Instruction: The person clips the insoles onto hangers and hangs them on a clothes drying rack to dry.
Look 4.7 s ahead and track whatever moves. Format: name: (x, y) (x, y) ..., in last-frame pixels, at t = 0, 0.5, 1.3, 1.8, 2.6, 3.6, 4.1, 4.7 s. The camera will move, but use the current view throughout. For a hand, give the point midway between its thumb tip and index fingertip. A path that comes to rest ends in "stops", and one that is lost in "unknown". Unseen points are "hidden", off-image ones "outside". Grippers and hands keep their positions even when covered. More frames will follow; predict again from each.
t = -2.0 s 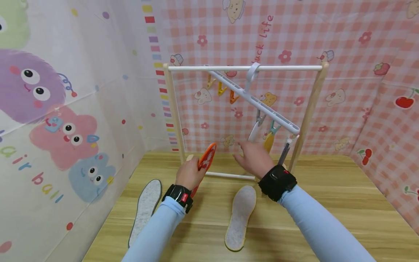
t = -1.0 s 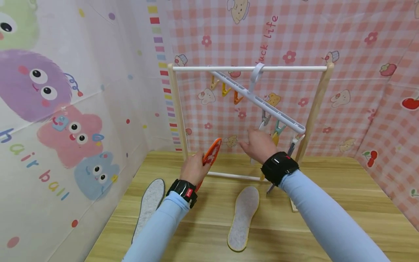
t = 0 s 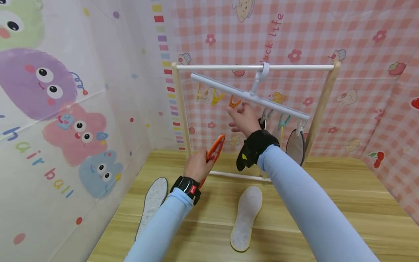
orange patterned insole: (211, 159) (212, 151) (214, 144) (218, 141) (223, 141) (230, 144) stops
left hand: (210, 157) (211, 151) (213, 147) (215, 142) (220, 141) (225, 154) (225, 166) (222, 176)
right hand: (232, 107) (228, 102) (232, 104) (230, 108) (232, 107) (232, 127) (238, 141) (248, 160)

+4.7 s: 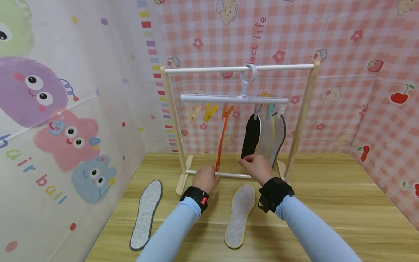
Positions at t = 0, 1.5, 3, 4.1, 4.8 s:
left hand: (214, 175) (227, 196) (238, 203) (235, 201) (232, 199)
right hand: (239, 158) (251, 196) (256, 197) stops

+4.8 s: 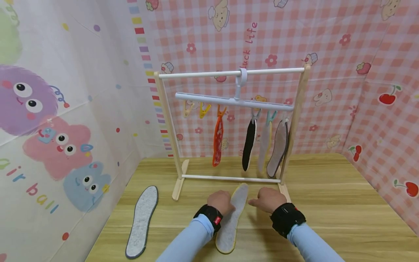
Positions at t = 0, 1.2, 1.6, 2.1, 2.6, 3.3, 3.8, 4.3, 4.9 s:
gray insole with yellow edge: (231, 218) (228, 204) (225, 198) (220, 190) (214, 184) (205, 175) (199, 169) (197, 165) (195, 160)
left hand: (229, 203) (222, 191) (219, 187) (214, 183) (209, 180) (199, 173) (195, 169) (193, 166) (191, 162)
right hand: (253, 201) (252, 201) (253, 198) (252, 198) (251, 196) (246, 191) (243, 183) (241, 173) (229, 155)

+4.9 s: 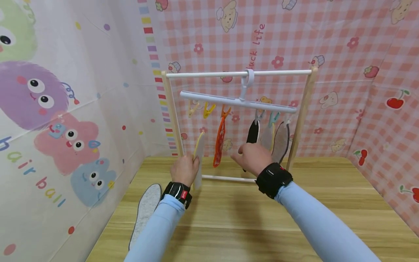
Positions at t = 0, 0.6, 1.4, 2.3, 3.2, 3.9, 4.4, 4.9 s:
gray insole with yellow edge: (199, 159) (196, 154) (194, 146) (194, 145) (196, 141) (199, 139) (203, 140) (205, 141)
left hand: (195, 161) (195, 155) (193, 151) (193, 148) (195, 147) (197, 145) (201, 148) (202, 155)
right hand: (233, 155) (223, 141) (210, 123) (205, 112) (209, 115) (210, 117) (210, 118) (212, 125)

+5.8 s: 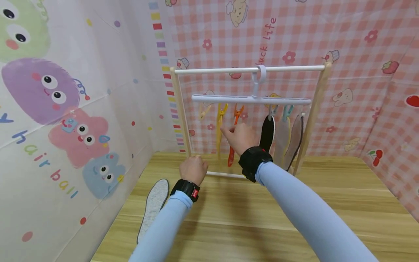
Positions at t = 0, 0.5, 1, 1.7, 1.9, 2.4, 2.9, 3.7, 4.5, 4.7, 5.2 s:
gray insole with dark edge: (153, 209) (153, 209) (153, 209) (153, 209) (153, 209) (153, 209) (157, 212) (158, 213) (160, 209) (162, 205) (167, 195)
left hand: (202, 164) (198, 169) (192, 173) (175, 180) (170, 182) (160, 189) (160, 195) (160, 195) (160, 189) (162, 184) (165, 174)
right hand: (223, 134) (223, 140) (226, 154) (229, 159) (228, 164) (228, 168) (229, 172) stops

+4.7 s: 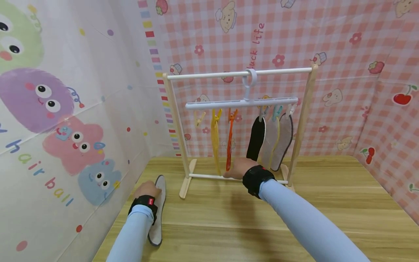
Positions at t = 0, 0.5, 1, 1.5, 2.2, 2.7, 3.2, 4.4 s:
gray insole with dark edge: (158, 210) (162, 201) (167, 189) (174, 179) (185, 177) (181, 166) (175, 159) (169, 158)
left hand: (158, 188) (161, 178) (166, 171) (172, 164) (180, 162) (183, 158) stops
right hand: (227, 175) (227, 175) (226, 171) (222, 165) (212, 147) (201, 129) (194, 113) (193, 117)

